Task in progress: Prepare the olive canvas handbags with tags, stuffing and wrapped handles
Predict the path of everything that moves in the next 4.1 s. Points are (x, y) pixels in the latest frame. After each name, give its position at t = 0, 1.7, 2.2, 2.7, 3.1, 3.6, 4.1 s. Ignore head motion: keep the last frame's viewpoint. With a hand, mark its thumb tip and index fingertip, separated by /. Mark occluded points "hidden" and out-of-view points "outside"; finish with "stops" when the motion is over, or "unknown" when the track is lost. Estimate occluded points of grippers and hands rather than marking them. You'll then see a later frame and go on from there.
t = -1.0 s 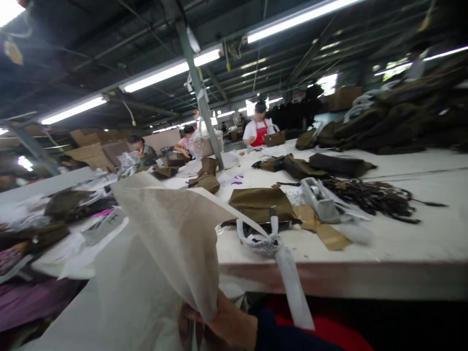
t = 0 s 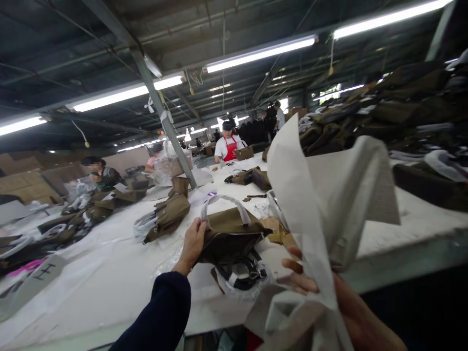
grey-white stuffing paper sheet: (325, 244) (393, 309) (383, 313) (347, 283) (326, 278) (320, 283) (323, 284)
olive canvas handbag with wrapped handles: (230, 237) (234, 259) (236, 255) (235, 257) stops
left hand: (205, 222)/(208, 228) (271, 348)/(268, 309) (245, 262)/(241, 259) (237, 248)/(243, 236) (232, 297)/(232, 292) (233, 289)/(239, 262) (237, 273)/(246, 266)
right hand: (306, 259)/(288, 253) (386, 311)/(354, 283) (379, 308)/(346, 286) (335, 297)/(316, 287) (319, 291)/(313, 295) (311, 290)/(304, 294) (319, 296)/(313, 301)

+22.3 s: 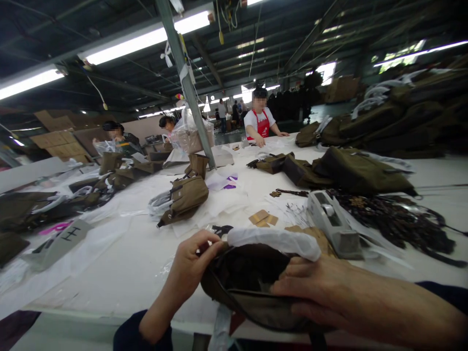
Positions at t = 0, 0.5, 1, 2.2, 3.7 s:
olive canvas handbag with wrapped handles: (256, 285) (259, 281) (262, 288) (263, 281) (267, 279)
left hand: (222, 244)/(222, 250) (223, 248)/(223, 253) (227, 265)/(228, 272) (191, 286)/(187, 273) (223, 341)/(219, 317)

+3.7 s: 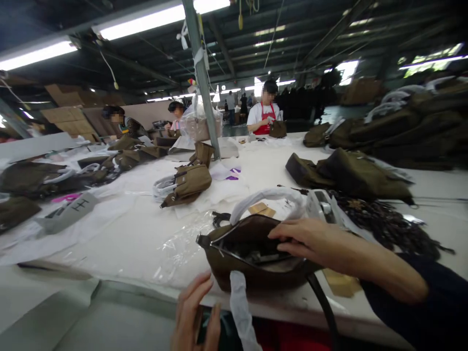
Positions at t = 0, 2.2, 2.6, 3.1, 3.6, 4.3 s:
left hand: (216, 301)/(215, 282) (250, 232)/(257, 236) (253, 236)/(258, 239) (244, 232)/(249, 236) (246, 232)/(248, 233) (242, 229)/(240, 239)
right hand: (280, 246)/(270, 240) (266, 231)/(260, 229) (259, 231)/(256, 231) (269, 247)/(264, 245) (276, 243)/(275, 240) (267, 245)/(265, 249)

